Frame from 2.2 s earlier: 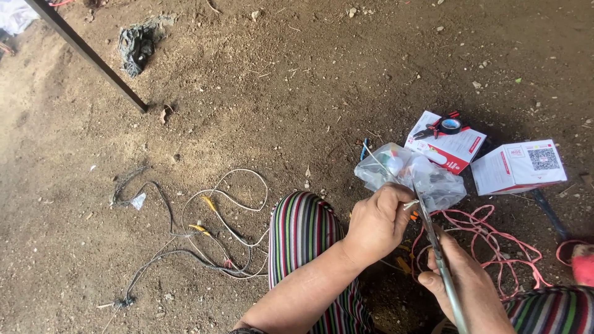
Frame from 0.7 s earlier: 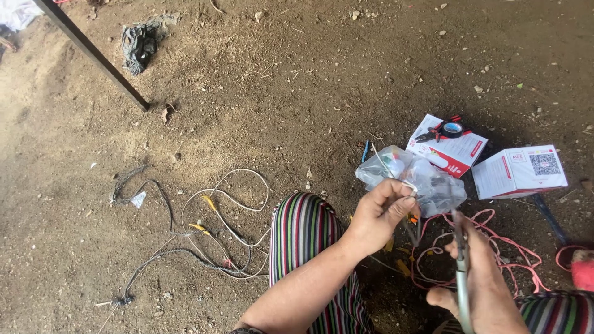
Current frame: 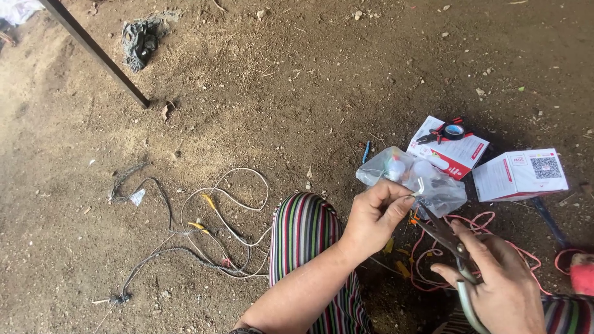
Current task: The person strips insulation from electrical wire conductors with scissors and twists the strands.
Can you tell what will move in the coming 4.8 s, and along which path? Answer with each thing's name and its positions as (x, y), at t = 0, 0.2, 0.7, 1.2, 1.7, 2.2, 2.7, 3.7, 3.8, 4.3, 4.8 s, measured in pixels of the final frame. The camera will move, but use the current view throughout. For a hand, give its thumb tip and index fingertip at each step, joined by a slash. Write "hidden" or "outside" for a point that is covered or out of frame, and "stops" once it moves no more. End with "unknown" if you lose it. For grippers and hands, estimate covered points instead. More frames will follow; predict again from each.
large scissors with gray-green handles: (461, 254) (463, 251) (475, 247) (483, 235) (480, 229) (483, 235) (491, 244) (474, 240) (475, 240) (476, 243) (479, 225)
short gray cable with white ends: (399, 198) (399, 199) (396, 203) (395, 202) (390, 200) (391, 205) (386, 210) (393, 200) (392, 200) (390, 236) (398, 244)
left hand: (409, 204)/(408, 203) (412, 206)/(408, 205) (402, 208)/(406, 201) (396, 208)/(403, 199) (390, 206)/(396, 198) (391, 214)/(399, 208) (392, 217)/(399, 213) (402, 204)/(409, 204) (403, 203)/(410, 202) (405, 197)/(407, 197) (417, 205)/(422, 205)
right hand: (438, 275)/(459, 225) (443, 271)/(466, 222) (463, 268)/(479, 225) (480, 251)/(482, 210) (471, 248)/(477, 205) (480, 258)/(480, 214) (487, 259)/(478, 210) (481, 252)/(484, 218) (482, 252)/(487, 220) (470, 263)/(475, 221) (457, 274)/(485, 203)

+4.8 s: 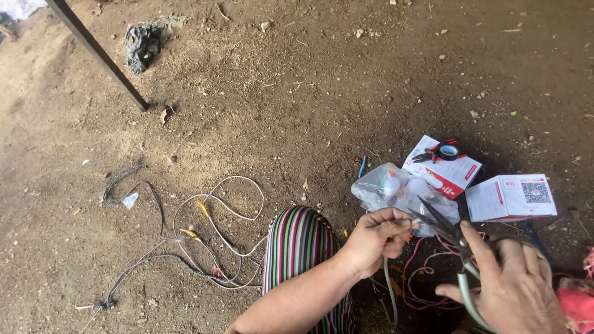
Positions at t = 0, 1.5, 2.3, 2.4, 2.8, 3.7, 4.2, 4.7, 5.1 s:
large scissors with gray-green handles: (463, 245) (462, 252) (458, 259) (457, 260) (455, 258) (458, 257) (491, 249) (475, 231) (491, 227)
short gray cable with white ends: (386, 260) (381, 268) (378, 268) (377, 266) (376, 265) (371, 264) (380, 260) (411, 246) (423, 248)
left hand: (406, 223)/(410, 223) (403, 234)/(411, 230) (402, 235)/(411, 232) (400, 232)/(410, 231) (400, 233)/(407, 230) (398, 234)/(409, 233) (403, 231)/(414, 228) (428, 252)/(432, 247) (432, 252)/(432, 244)
right hand: (442, 291)/(470, 225) (444, 288)/(467, 227) (439, 294)/(464, 232) (438, 291)/(465, 231) (455, 272)/(465, 230) (491, 266)/(471, 226) (485, 282)/(478, 238) (447, 250)/(460, 214) (462, 244)/(471, 210)

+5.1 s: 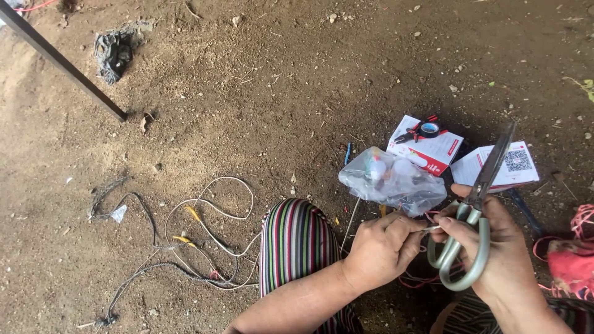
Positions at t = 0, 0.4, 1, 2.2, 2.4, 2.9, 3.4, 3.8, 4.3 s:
large scissors with gray-green handles: (472, 203) (484, 202) (495, 211) (462, 232) (458, 231) (440, 234) (465, 217) (464, 208) (481, 202)
short gray cable with white ends: (408, 232) (423, 225) (432, 223) (403, 208) (409, 212) (416, 210) (422, 220) (434, 230) (443, 229)
left hand: (416, 235)/(416, 228) (420, 226)/(417, 231) (417, 216)/(426, 245) (409, 225)/(417, 229) (415, 231)/(420, 233) (417, 231)/(419, 229) (422, 240)/(426, 240) (430, 264)/(426, 261) (424, 278)/(428, 271)
right hand: (446, 224)/(452, 188) (454, 225)/(467, 184) (458, 232)/(484, 185) (440, 255)/(442, 214) (434, 253)/(435, 212) (421, 256)/(424, 210) (443, 229)/(451, 200) (442, 227)/(452, 193) (455, 219)/(471, 185)

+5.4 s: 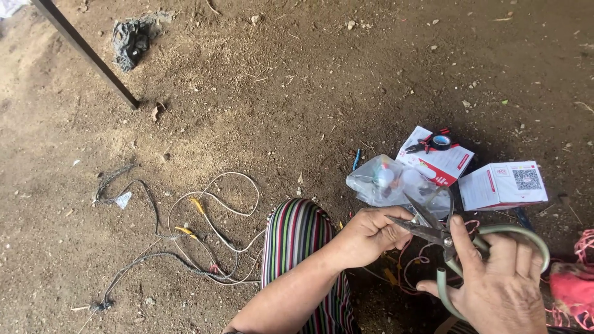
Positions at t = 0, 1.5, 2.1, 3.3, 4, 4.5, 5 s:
large scissors with gray-green handles: (448, 243) (452, 251) (443, 245) (467, 255) (464, 260) (469, 225) hidden
short gray cable with white ends: (417, 215) (420, 214) (429, 209) (435, 220) (435, 237) (413, 231) (424, 219)
left hand: (404, 231)/(414, 224) (413, 231)/(422, 238) (405, 225)/(420, 226) (418, 232)/(421, 228) (433, 242)/(435, 237) (421, 239)/(422, 235) (419, 226)/(423, 229)
right hand: (420, 286)/(456, 219) (419, 291)/(467, 213) (406, 295)/(449, 218) (445, 286)/(459, 211) (439, 253)/(469, 219) (444, 238)/(454, 205) unknown

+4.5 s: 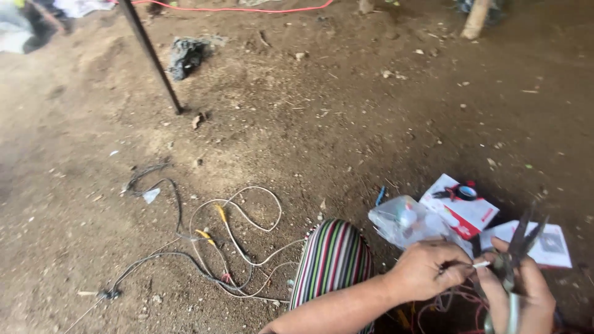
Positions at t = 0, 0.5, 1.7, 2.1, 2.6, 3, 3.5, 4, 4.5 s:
large scissors with gray-green handles: (510, 267) hidden (516, 275) (487, 271) (488, 274) (497, 287) (478, 289) (483, 296) (483, 295)
short gray cable with white ends: (455, 264) (463, 257) (457, 247) (452, 248) (451, 251) (440, 240) (435, 254) (453, 265) (460, 254)
left hand: (465, 272)/(465, 269) (458, 263)/(461, 267) (454, 256)/(459, 252) (452, 253)/(455, 252) (451, 252)/(455, 253) (443, 241)/(453, 232) (442, 233)/(452, 233) (459, 253)/(470, 257) (458, 254)/(460, 248)

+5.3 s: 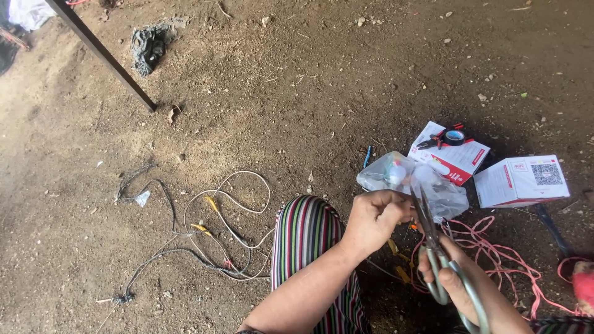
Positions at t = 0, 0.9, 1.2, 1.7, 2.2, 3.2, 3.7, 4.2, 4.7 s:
large scissors with gray-green handles: (432, 246) (443, 248) (447, 246) (447, 248) (448, 255) (444, 246) (450, 248) (462, 250) (454, 244)
short gray cable with white ends: (412, 212) (408, 205) (410, 205) (409, 206) (412, 208) (430, 195) (434, 188) (433, 208) (427, 211)
left hand: (398, 206)/(406, 215) (409, 207)/(411, 213) (408, 208)/(416, 211) (409, 209)/(416, 214) (411, 213)/(415, 219) (417, 215)/(420, 215) (419, 219)/(426, 218) (417, 226)/(420, 215) (420, 216)/(420, 203)
right hand: (448, 271)/(417, 245) (412, 272)/(445, 214) (418, 272)/(446, 214) (422, 271)/(447, 219) (428, 285)/(447, 217) (411, 291)/(450, 218) (426, 272)/(451, 217) (432, 280)/(470, 210) (440, 261)/(442, 247)

